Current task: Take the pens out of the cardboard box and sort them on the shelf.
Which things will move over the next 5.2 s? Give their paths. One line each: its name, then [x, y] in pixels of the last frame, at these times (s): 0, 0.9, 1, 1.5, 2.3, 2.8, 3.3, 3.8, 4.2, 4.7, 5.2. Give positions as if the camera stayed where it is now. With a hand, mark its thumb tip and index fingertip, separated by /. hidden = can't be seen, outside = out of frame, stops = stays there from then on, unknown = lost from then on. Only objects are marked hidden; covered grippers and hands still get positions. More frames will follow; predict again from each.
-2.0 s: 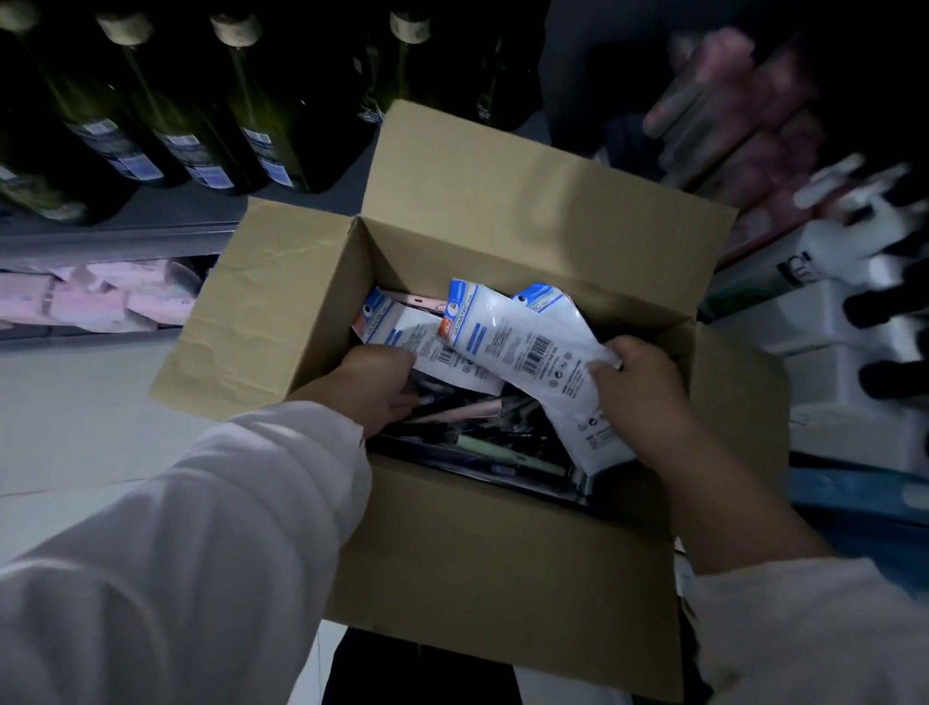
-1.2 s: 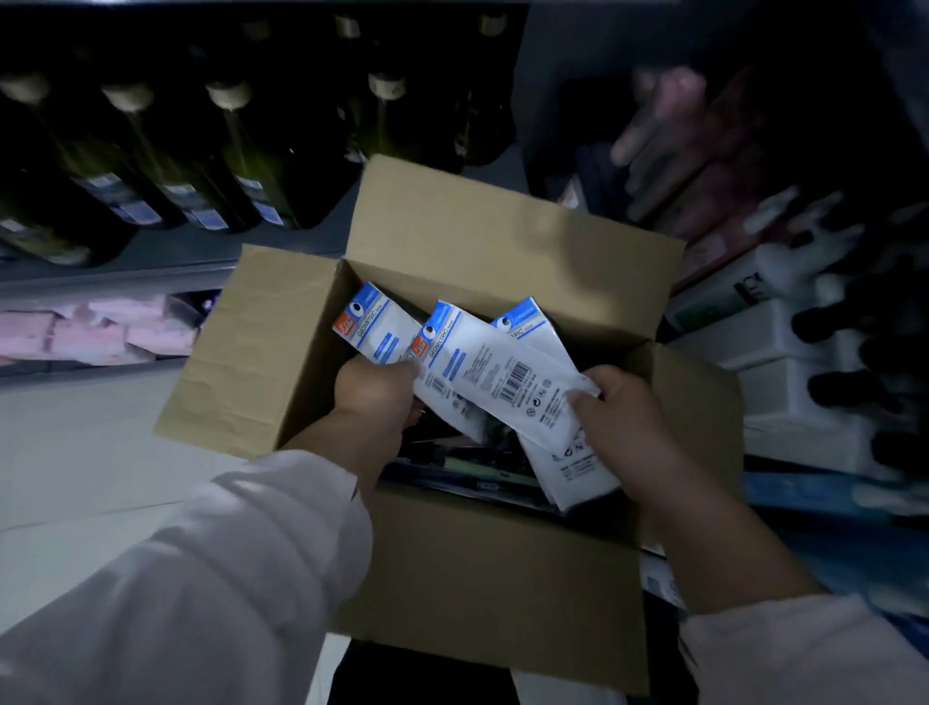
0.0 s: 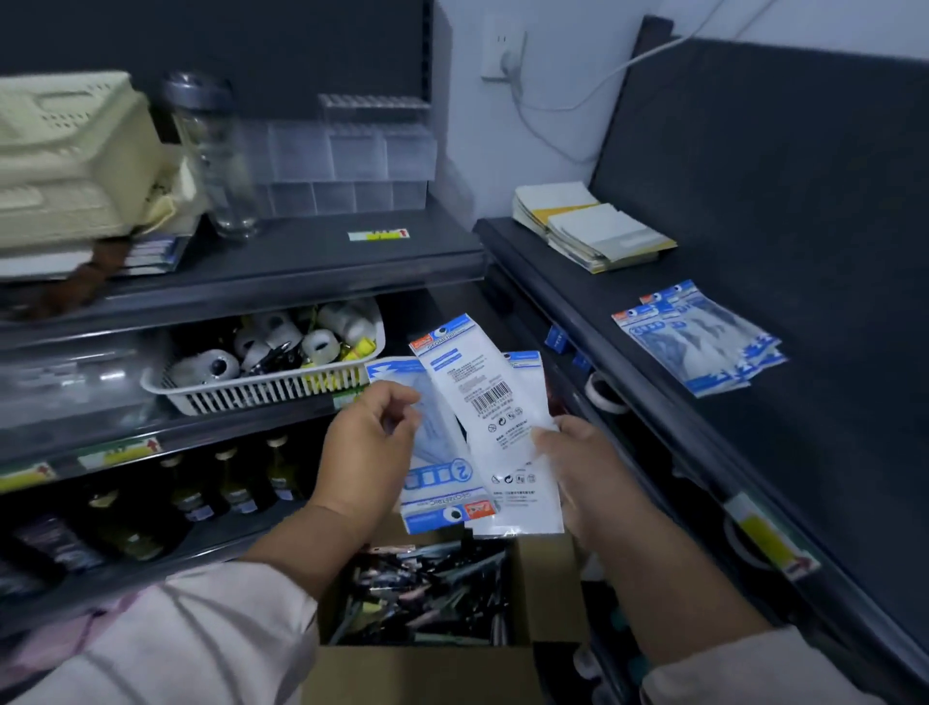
blue and white set-square packet: [431, 448] [499, 410] [491, 405] [411, 402] [413, 395] [433, 400] [468, 372] [527, 367] [531, 374] [469, 380] [408, 385]
blue and white set-square packet: [476, 395] [495, 334] [489, 330] [393, 319] [356, 331] hidden hidden hidden hidden hidden hidden
pair of set-square packets: [520, 451] [586, 376] [587, 368] [525, 358] [439, 300] [467, 309] [545, 290] [606, 298] [611, 305] [558, 313] [494, 318]
left hand: [414, 414]/[423, 403] [497, 343]/[483, 346] [485, 345]/[469, 340] [391, 333]/[373, 329] [415, 350]/[423, 324] [438, 332]/[429, 322] [499, 318]/[488, 314] [552, 335]/[546, 323] [548, 335]/[548, 332] [486, 335]/[487, 334] [437, 350]/[429, 343]
right hand: [530, 439]/[523, 437] [556, 359]/[549, 358] [546, 357]/[539, 355] [494, 377]/[487, 350] [415, 355]/[403, 307] [447, 339]/[445, 268] [503, 321]/[501, 293] [561, 323]/[556, 300] [565, 334]/[557, 312] [520, 339]/[504, 324] [463, 344]/[448, 319]

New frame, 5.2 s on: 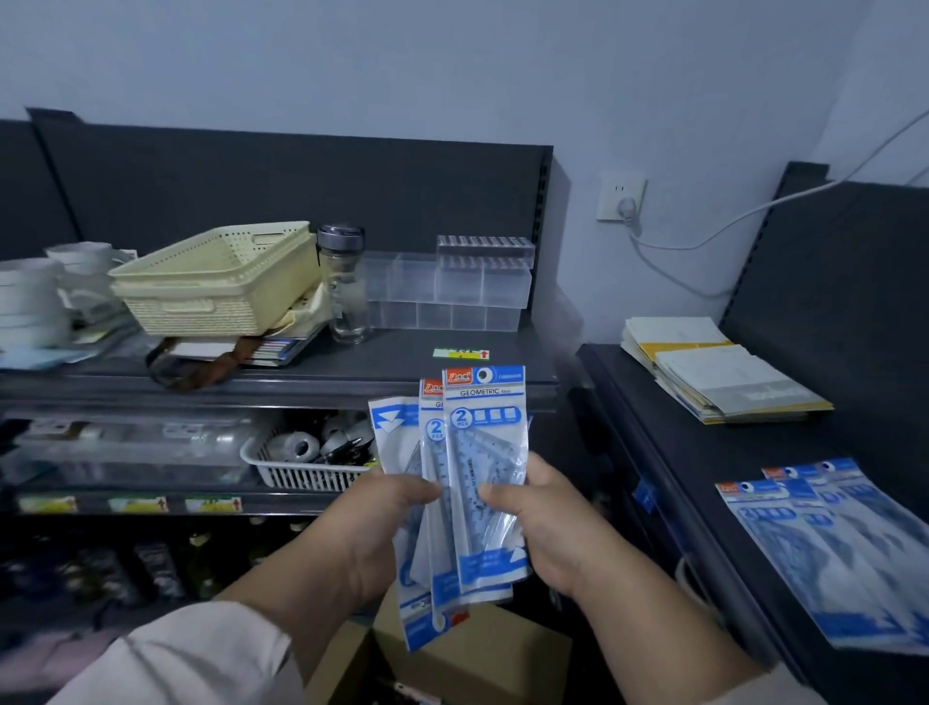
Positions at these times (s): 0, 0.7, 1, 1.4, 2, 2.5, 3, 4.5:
blue and white set-square packet: [408, 523] [482, 495] [539, 506] [585, 526] [623, 532] [583, 501] [593, 486] [775, 568]
blue and white set-square packet: hidden [521, 517] [594, 520] [646, 531] [708, 498] [636, 516] [643, 516] [837, 575]
pair of set-square packets: [486, 480] [604, 474] [762, 508] [819, 571] [851, 569] stops
left hand: [444, 493]/[446, 480] [531, 510]/[524, 497] [589, 515]/[586, 503] [642, 527]/[635, 512] [637, 519]/[650, 515] [619, 487]/[634, 489] [632, 499]/[637, 482] [738, 557]/[757, 501]
right hand: [480, 491]/[472, 459] [598, 485]/[597, 460] [760, 507]/[755, 489] [850, 574]/[851, 543] [724, 509]/[727, 500] [703, 516]/[669, 512] [663, 503]/[659, 491] [857, 583]/[854, 582]

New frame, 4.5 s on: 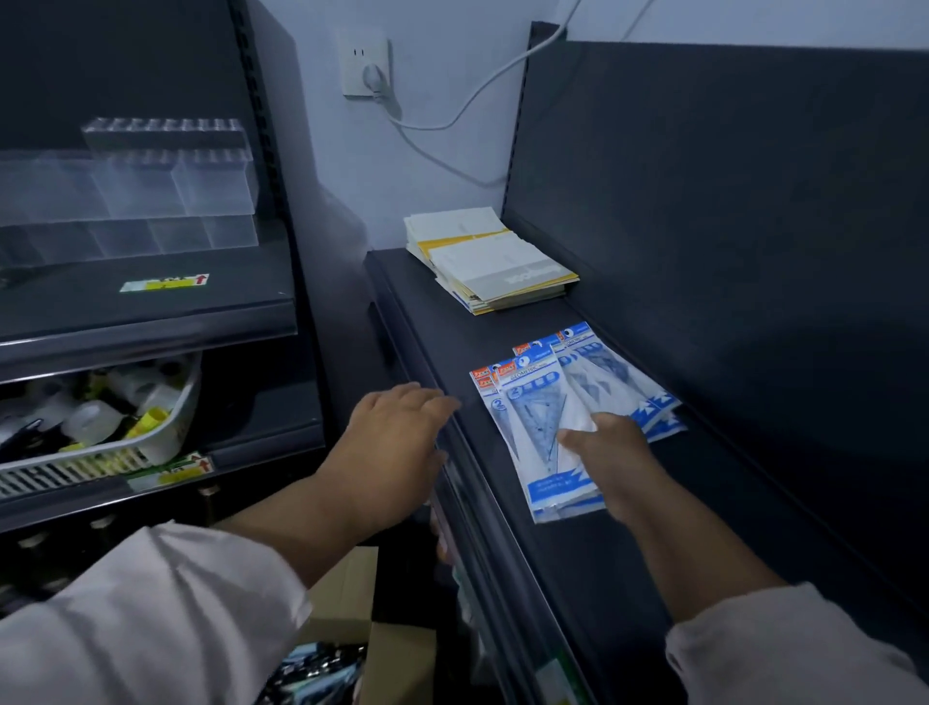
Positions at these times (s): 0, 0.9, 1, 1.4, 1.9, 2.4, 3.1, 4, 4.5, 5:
bunch of black pens: hidden hidden hidden hidden hidden outside [206, 695] [184, 698] outside outside
bunch of black and silver pens: hidden hidden hidden hidden hidden hidden hidden [281, 673] [293, 681] [257, 661]
light blue pen: hidden hidden hidden hidden hidden [252, 666] [252, 666] [252, 666] [271, 667] [266, 680]
clear pen with black grip: hidden hidden hidden hidden hidden hidden hidden [176, 657] [174, 663] [146, 662]
left hand: [446, 443]/[465, 383] [527, 501]/[525, 446] [520, 499]/[514, 439] [395, 494]/[389, 423] [74, 664]/[78, 580] outside/[170, 651] outside/[198, 681] [212, 674]/[212, 672] [203, 691]/[205, 681] [182, 690]/[178, 683]
right hand: [558, 433]/[557, 432] [562, 430]/[569, 417] [563, 423]/[568, 407] [427, 447]/[425, 405] [176, 628]/[196, 561] outside/[259, 665] outside/[244, 664] outside/[211, 673] outside/[290, 673] [265, 699]/[271, 681]

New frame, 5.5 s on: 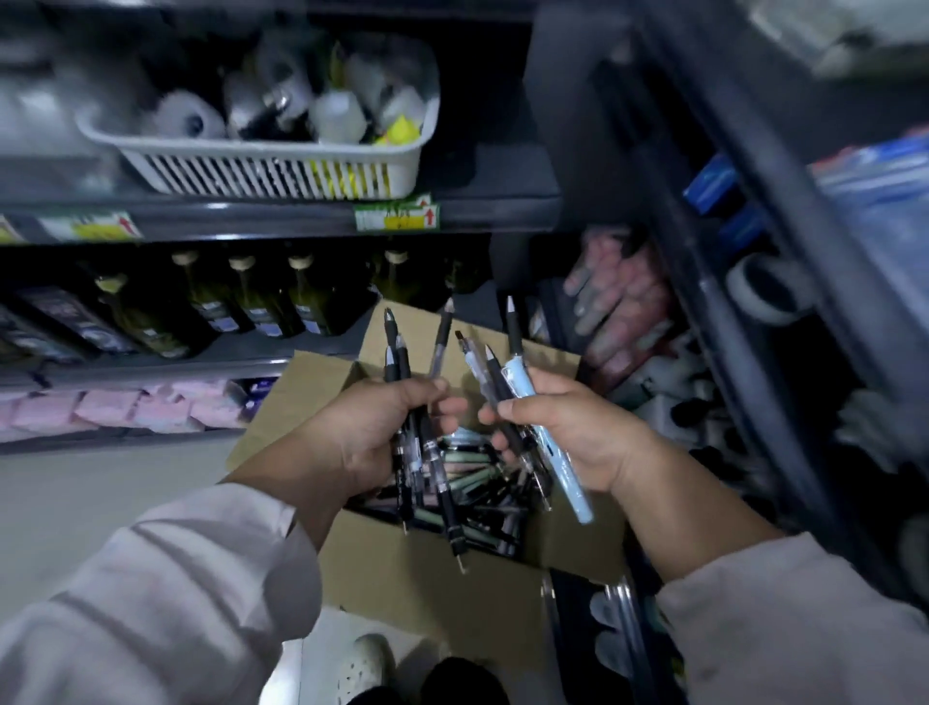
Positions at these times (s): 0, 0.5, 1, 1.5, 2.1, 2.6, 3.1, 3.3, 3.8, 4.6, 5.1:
bunch of black pens: [418, 429] [637, 467] hidden hidden hidden hidden hidden hidden hidden hidden hidden
bunch of black and silver pens: [511, 407] outside hidden hidden hidden hidden hidden hidden hidden hidden hidden
light blue pen: [549, 440] outside hidden hidden hidden hidden hidden hidden hidden hidden hidden
clear pen with black grip: [440, 349] [756, 345] hidden hidden hidden hidden hidden hidden hidden hidden hidden
left hand: [448, 387]/[458, 391] [711, 414]/[722, 425] unknown
right hand: [495, 411]/[476, 389] [753, 634]/[744, 599] unknown

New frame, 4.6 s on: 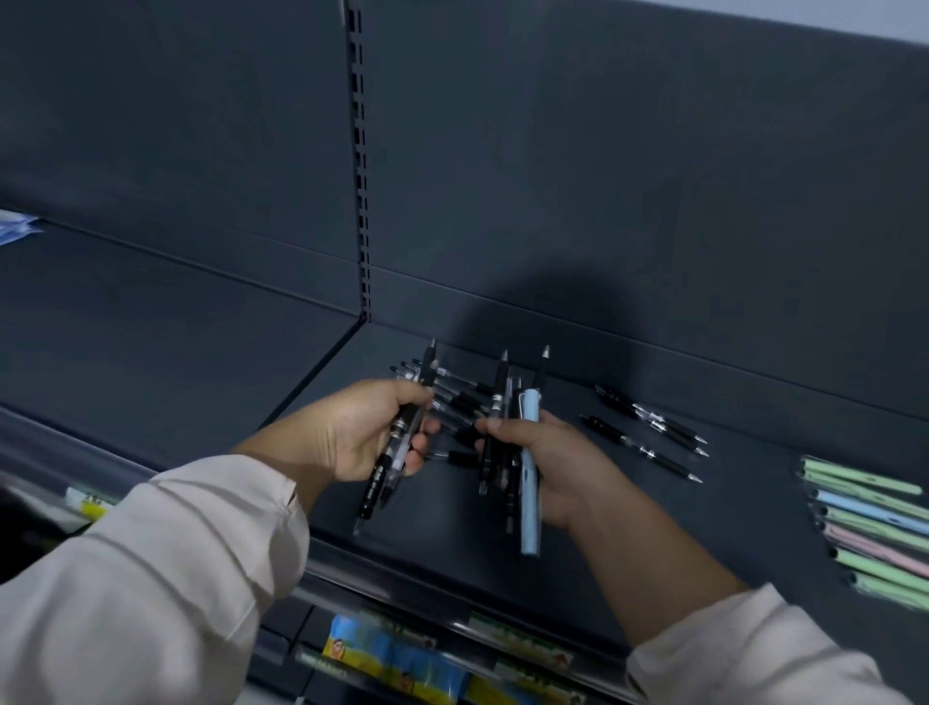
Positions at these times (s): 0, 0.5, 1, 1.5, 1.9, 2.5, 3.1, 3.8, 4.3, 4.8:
bunch of black pens: [399, 436] [420, 451] [380, 439] [432, 392] [465, 387] [612, 465] [656, 483] hidden hidden hidden
bunch of black and silver pens: [504, 436] [511, 439] [519, 445] [554, 457] [571, 444] [668, 468] [748, 513] [736, 489] [731, 430] [728, 429]
light blue pen: [530, 471] [527, 461] [533, 462] [567, 475] [593, 462] [710, 499] [787, 546] [776, 530] [741, 482] [757, 508]
clear pen with black grip: [404, 451] [414, 461] [386, 443] [405, 461] [419, 475] stops
clear pen with black grip: hidden hidden hidden hidden hidden hidden [767, 488] [757, 461] [749, 411] [750, 410]
left hand: [437, 393]/[439, 415] [445, 416]/[457, 433] [410, 397]/[418, 404] [461, 387]/[465, 386] [481, 340]/[479, 341] [647, 422]/[658, 426] [638, 483]/[703, 479] [702, 468]/[689, 475] [722, 487]/[733, 484] [735, 458]/[752, 462]
right hand: [479, 430]/[480, 417] [483, 401]/[485, 399] [503, 413]/[511, 414] [534, 426]/[546, 428] [553, 404]/[555, 400] [650, 434]/[652, 428] [736, 477]/[740, 478] [726, 469]/[737, 456] [707, 422]/[705, 412] [709, 460]/[673, 414]

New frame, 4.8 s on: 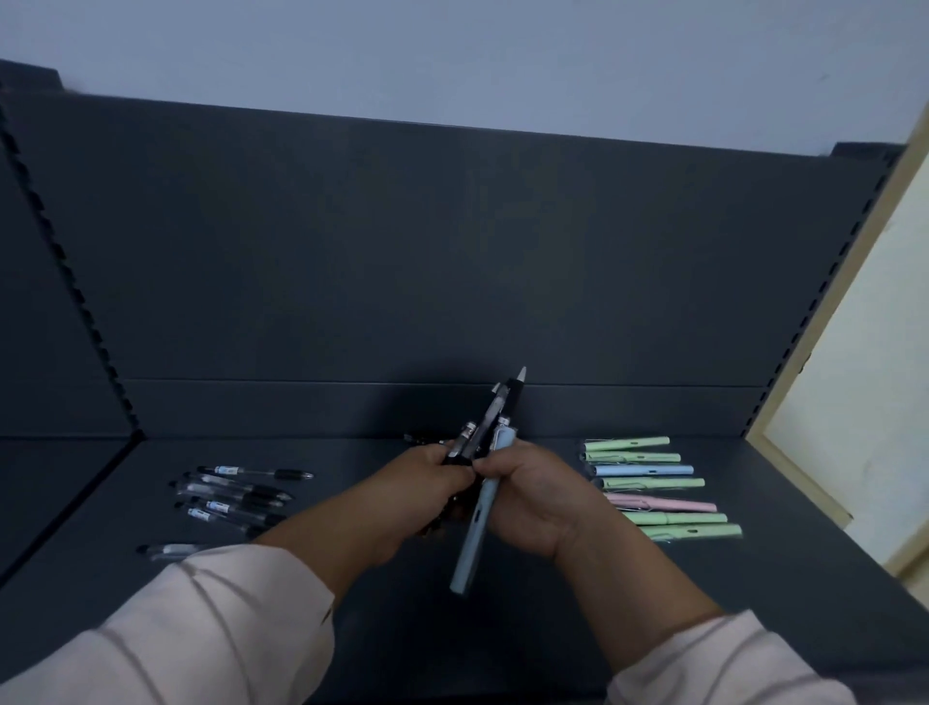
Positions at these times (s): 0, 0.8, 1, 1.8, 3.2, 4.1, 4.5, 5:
bunch of black and silver pens: [472, 443] [551, 451] [576, 456] [594, 456] [77, 485] [435, 512] [442, 518] [441, 520]
light blue pen: [483, 509] [642, 504] [630, 465] [668, 494] stops
clear pen with black grip: [483, 422] [552, 425] [571, 427] [607, 437] [226, 483] [243, 486] stops
left hand: [480, 467]/[492, 466] [556, 470]/[554, 464] [579, 472]/[572, 463] [583, 493]/[577, 481] [120, 517]/[124, 511] [417, 529]/[418, 499] [431, 551]/[408, 491] [415, 533]/[388, 473]
right hand: [464, 476]/[433, 444] [633, 452]/[628, 451] [669, 473]/[636, 458] [603, 431]/[607, 442] [235, 481]/[227, 469] [481, 504]/[480, 497] [479, 538]/[478, 517] [459, 507]/[453, 487]

